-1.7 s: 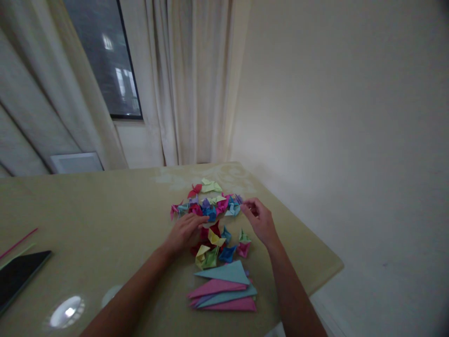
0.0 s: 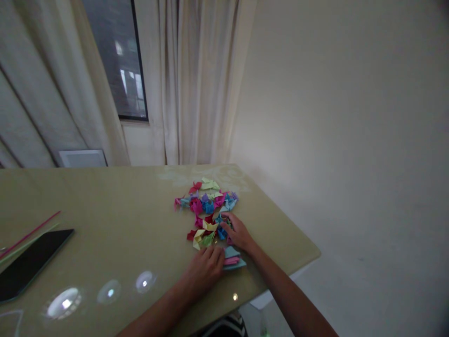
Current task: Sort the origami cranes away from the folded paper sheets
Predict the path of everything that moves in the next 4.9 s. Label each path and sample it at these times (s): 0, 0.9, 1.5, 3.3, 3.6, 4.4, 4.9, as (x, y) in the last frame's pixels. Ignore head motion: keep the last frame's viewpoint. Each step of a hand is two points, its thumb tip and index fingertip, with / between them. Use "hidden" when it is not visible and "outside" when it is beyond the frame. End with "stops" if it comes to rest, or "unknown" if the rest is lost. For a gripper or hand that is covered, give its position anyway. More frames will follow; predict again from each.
stack of folded paper triangles: (230, 259) (224, 243) (209, 238) (212, 245) (213, 246) (216, 277) (209, 276)
left hand: (224, 271)/(223, 255) (217, 258)/(221, 247) (220, 248)/(216, 236) (215, 256)/(220, 254) unknown
right hand: (221, 222)/(220, 215) (222, 222)/(220, 216) (221, 222)/(220, 216) (198, 239)/(204, 247) (202, 239)/(207, 246) (210, 260)/(216, 261) (221, 245)/(227, 229)

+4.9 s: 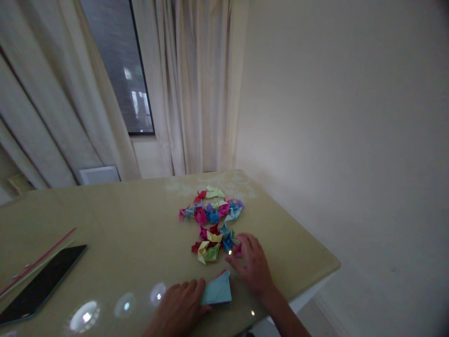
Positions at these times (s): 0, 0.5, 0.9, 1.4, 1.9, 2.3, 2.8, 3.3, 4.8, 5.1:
stack of folded paper triangles: (216, 291) (219, 285) (216, 293) (224, 303) (217, 296) (212, 291) stops
bunch of small origami flowers: (215, 243) (207, 243) (204, 235) (199, 243) (201, 238) stops
left hand: (204, 307)/(203, 287) (205, 301)/(207, 280) (203, 245)/(200, 230) (226, 296)/(229, 266) (222, 291)/(225, 262) (194, 240)/(193, 237) (190, 240)/(190, 242) (185, 236)/(188, 234) stops
right hand: (226, 257)/(231, 240) (212, 260)/(210, 228) (209, 244)/(206, 224) (208, 236)/(205, 222) (216, 216)/(215, 214) (221, 212)/(219, 212) (207, 227)/(209, 227) (204, 245)/(202, 245) (208, 231)/(208, 232) (208, 230)/(207, 230)

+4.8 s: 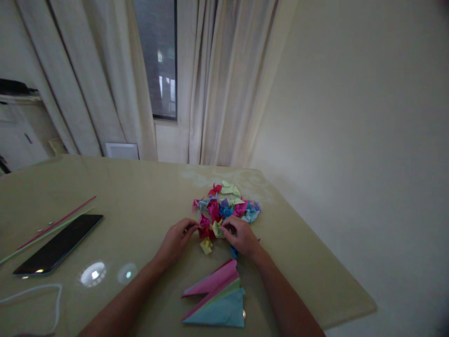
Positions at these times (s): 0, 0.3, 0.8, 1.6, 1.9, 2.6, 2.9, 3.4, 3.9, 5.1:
stack of folded paper triangles: (220, 298) (220, 298) (234, 303) (225, 262) (224, 262) (216, 254) (215, 246) (217, 236) (216, 230) (215, 238)
pile of colorful origami cranes: (225, 207) (225, 207) (225, 211) (212, 214) (202, 215) (201, 210) (202, 209) (204, 208) (203, 207) (202, 211)
bunch of small origami flowers: (213, 232) (213, 232) (218, 237) (221, 232) (219, 231) (210, 230) (210, 222) (211, 217) hidden hidden
left hand: (197, 226)/(199, 228) (198, 226)/(199, 229) (233, 333)/(251, 286) (227, 257)/(232, 242) (225, 252)/(227, 243) (214, 240)/(209, 217) (205, 235)/(199, 213) (201, 234)/(203, 225) (199, 226)/(201, 227) (176, 212)/(172, 203)
right hand: (222, 229)/(221, 231) (222, 228)/(220, 228) (244, 210)/(253, 202) (210, 195)/(211, 187) (199, 208)/(198, 193) (212, 266)/(209, 224) (221, 251)/(219, 222) (228, 238)/(223, 218) (231, 232)/(225, 230) (235, 212)/(235, 202)

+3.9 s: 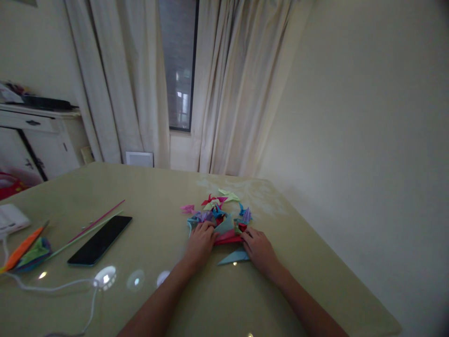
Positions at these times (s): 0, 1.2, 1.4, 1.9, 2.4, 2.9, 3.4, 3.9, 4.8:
stack of folded paper triangles: (230, 238) (229, 246) (228, 246) (233, 250) (230, 244) (222, 238) (217, 248) (220, 249) (229, 251)
left hand: (216, 232)/(217, 233) (194, 217)/(191, 209) (200, 217)/(193, 208) (222, 254)/(214, 213) (209, 230)/(211, 218) (216, 200)/(208, 191) (218, 210)/(214, 205) (207, 225)/(209, 209) (232, 233)/(231, 210)
right hand: (245, 240)/(239, 237) (249, 221)/(248, 211) (236, 211)/(240, 202) (214, 195)/(211, 194) (238, 229)/(238, 211) (234, 257)/(231, 220) (238, 228)/(232, 214) (238, 218)/(235, 207) (226, 205)/(221, 209)

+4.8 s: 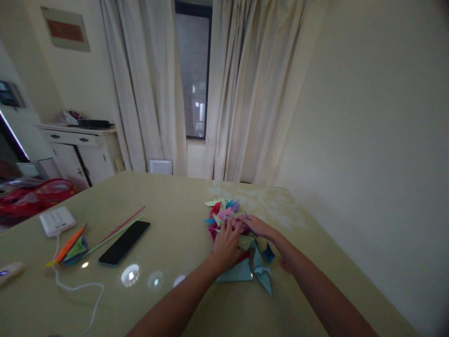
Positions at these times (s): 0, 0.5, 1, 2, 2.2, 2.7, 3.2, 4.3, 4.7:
stack of folded paper triangles: (241, 265) (243, 262) (241, 258) (229, 237) (231, 236) (230, 252) (223, 252) (222, 248) (226, 243)
pile of colorful origami cranes: (228, 219) (234, 223) (228, 218) (224, 220) (223, 223) (226, 224) (228, 224) (215, 216) (213, 217)
light blue origami crane: hidden hidden hidden hidden hidden (237, 208) (252, 227) (240, 200) (249, 202)
left hand: (244, 246)/(243, 221) (223, 227)/(218, 211) (237, 283)/(233, 237) (237, 267)/(238, 239) (236, 259)/(233, 233) (218, 245)/(220, 226) (208, 232)/(202, 217) (209, 236)/(206, 218) (204, 235)/(204, 217)
right hand: (237, 216)/(232, 219) (253, 300)/(251, 247) (239, 238)/(245, 212) (206, 208)/(209, 207) (207, 212)/(210, 216) (240, 235)/(234, 223) (246, 244)/(254, 215) (240, 204)/(239, 203) (246, 207)/(246, 204)

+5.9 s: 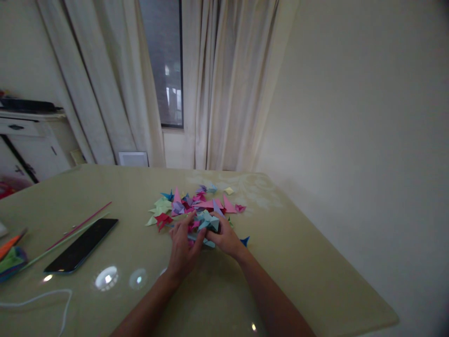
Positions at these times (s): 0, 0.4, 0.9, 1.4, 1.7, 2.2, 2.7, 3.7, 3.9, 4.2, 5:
left hand: (201, 228)/(195, 213) (197, 226)/(199, 218) (198, 225)/(199, 218) (199, 225)/(199, 219) (200, 225)/(196, 218) (197, 225)/(195, 222) stops
right hand: (202, 233)/(204, 222) (203, 226)/(204, 220) (206, 222)/(208, 222) stops

